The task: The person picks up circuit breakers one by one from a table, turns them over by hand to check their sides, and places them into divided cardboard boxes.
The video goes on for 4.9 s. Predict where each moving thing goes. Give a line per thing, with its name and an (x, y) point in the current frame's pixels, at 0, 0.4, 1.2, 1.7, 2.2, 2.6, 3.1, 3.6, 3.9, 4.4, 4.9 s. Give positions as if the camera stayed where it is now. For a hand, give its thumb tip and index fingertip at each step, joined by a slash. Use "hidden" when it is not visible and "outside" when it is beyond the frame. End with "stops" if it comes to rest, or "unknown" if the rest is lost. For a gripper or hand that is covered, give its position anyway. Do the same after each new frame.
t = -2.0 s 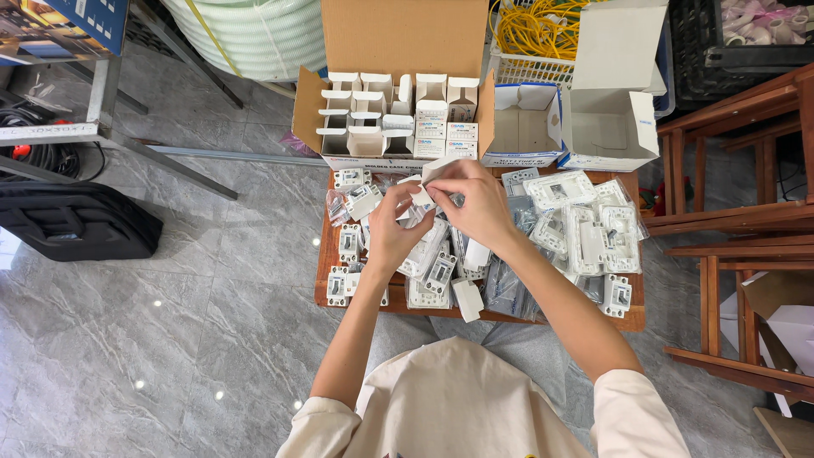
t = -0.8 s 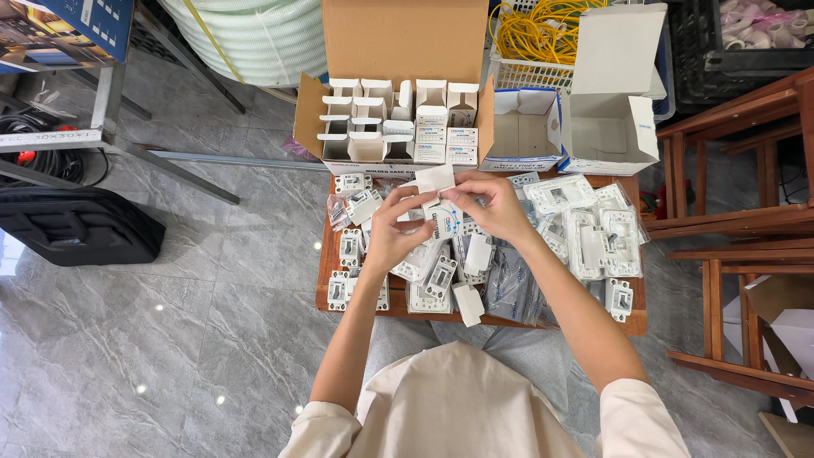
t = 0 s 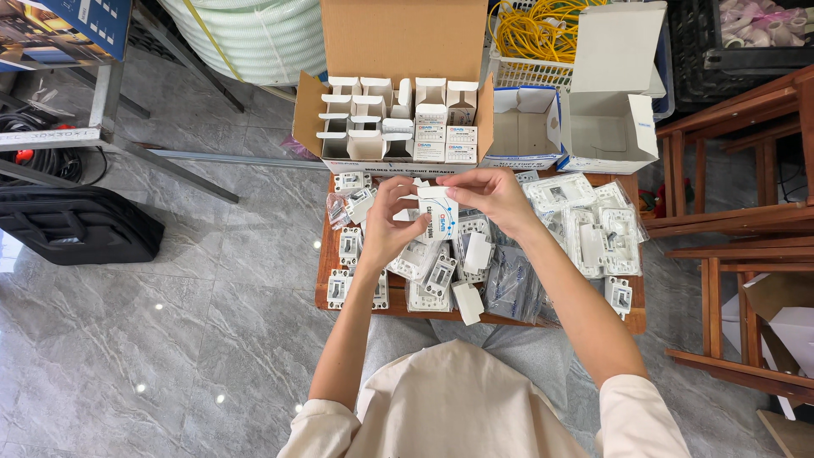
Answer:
small white printed cardboard box: (438, 212) (438, 215) (439, 216) (438, 222) (437, 221) (435, 211) (446, 152) (459, 104) stops
left hand: (427, 218)/(412, 184) (426, 219)/(422, 188) (433, 221)/(427, 187) (435, 219)/(430, 194) (432, 212)/(429, 197) (435, 216)/(431, 201) (421, 206)/(404, 169) (419, 212)/(417, 196) (418, 222)/(416, 209) (421, 226)/(420, 214) (442, 205)/(435, 190)
right hand: (446, 193)/(443, 181) (448, 196)/(447, 185) (449, 198)/(448, 187) (451, 205)/(448, 197) (445, 213)/(446, 200) (443, 207)/(441, 204) (460, 162)/(460, 154) (469, 108)/(461, 95) (466, 112)/(458, 94) (464, 105)/(454, 87) (461, 100)/(448, 84)

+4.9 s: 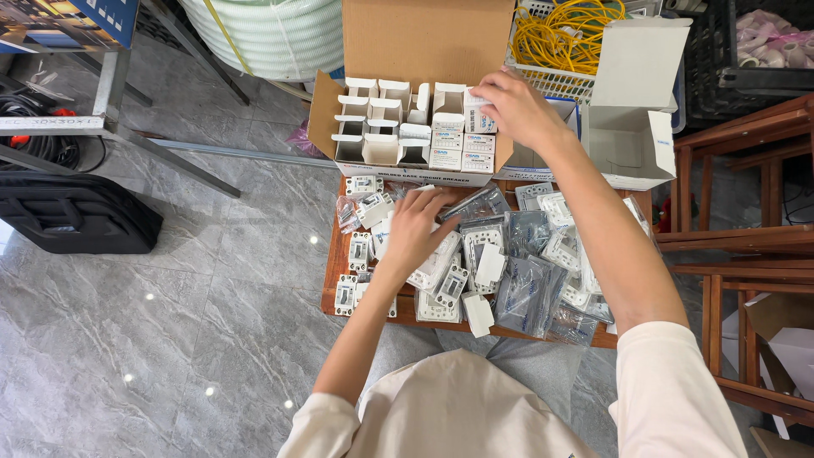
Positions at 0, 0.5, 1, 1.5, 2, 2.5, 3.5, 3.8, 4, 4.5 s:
small white printed cardboard box: (485, 106) (485, 106) (485, 106) (485, 106) (482, 102) (490, 100) (483, 186) stops
white circuit breaker: (490, 265) (490, 265) (490, 265) (490, 265) (490, 265) (490, 265) (490, 265) (490, 265) (493, 264) (502, 201)
left hand: (460, 216)/(454, 200) (499, 186)/(477, 146) (498, 191)/(478, 148) (476, 210)/(468, 186) (440, 241)/(438, 228) (431, 236)/(432, 225) (428, 241)/(432, 228) (445, 255)/(447, 241) (454, 256)/(455, 240) (486, 240)/(466, 210)
right hand: (484, 109)/(472, 91) (480, 113)/(470, 98) (486, 134)/(479, 122) (498, 111)/(491, 105) (501, 97)/(494, 96) (530, 76)/(516, 68) (490, 178)/(482, 156) (488, 286)/(485, 232) (497, 294)/(486, 245) (499, 222)/(501, 186)

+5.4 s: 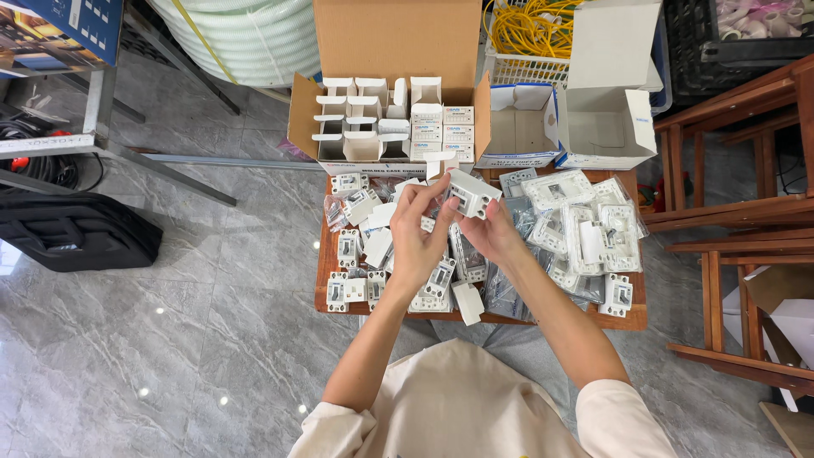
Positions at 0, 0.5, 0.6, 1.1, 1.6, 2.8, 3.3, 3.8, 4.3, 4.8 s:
small white printed cardboard box: (441, 167) (441, 167) (441, 167) (441, 167) (441, 167) (441, 167) (441, 167) (446, 176) (447, 196) (445, 199)
white circuit breaker: (472, 195) (466, 195) (458, 194) (456, 195) (458, 198) (461, 217) (473, 206) (471, 220) (462, 234) (472, 235)
left hand: (454, 198)/(448, 176) (450, 193)/(438, 172) (440, 192)/(428, 179) (466, 229)/(431, 195) (467, 229)/(431, 197) (455, 236)/(438, 203) (452, 219)/(437, 175) (441, 193)/(441, 173) (449, 214)/(429, 205) (446, 220)/(437, 188)
right hand: (492, 200)/(468, 169) (494, 198)/(461, 164) (482, 210)/(448, 159) (464, 224)/(447, 166) (464, 224)/(450, 166) (465, 231)/(461, 197) (465, 221)/(476, 193) (473, 232)/(482, 194) (458, 256)/(451, 200) (477, 254)/(463, 198)

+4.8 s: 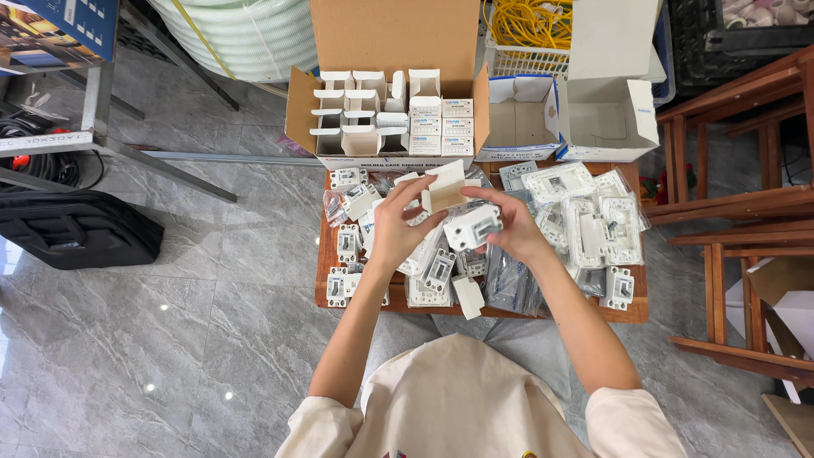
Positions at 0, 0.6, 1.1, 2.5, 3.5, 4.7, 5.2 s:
small white printed cardboard box: (441, 191) (427, 195) (435, 193) (268, 198) (250, 196) (417, 190) (421, 198)
white circuit breaker: (472, 228) (471, 192) (464, 183) (295, 195) (283, 194) (434, 195) hidden
small clear plastic bag of screws: (334, 207) (334, 207) (334, 207) (334, 207) (320, 210) (476, 190) (440, 198)
left hand: (445, 213)/(435, 181) (437, 215)/(428, 170) (446, 215)/(438, 171) (303, 210)/(256, 191) (290, 210)/(244, 191) (431, 213)/(414, 175) (444, 221)/(430, 180)
right hand: (476, 247)/(462, 191) (470, 202)/(479, 178) (450, 197)/(470, 169) (378, 199)/(379, 186) (332, 219)/(338, 211) (479, 185)/(478, 171) (447, 201)/(436, 191)

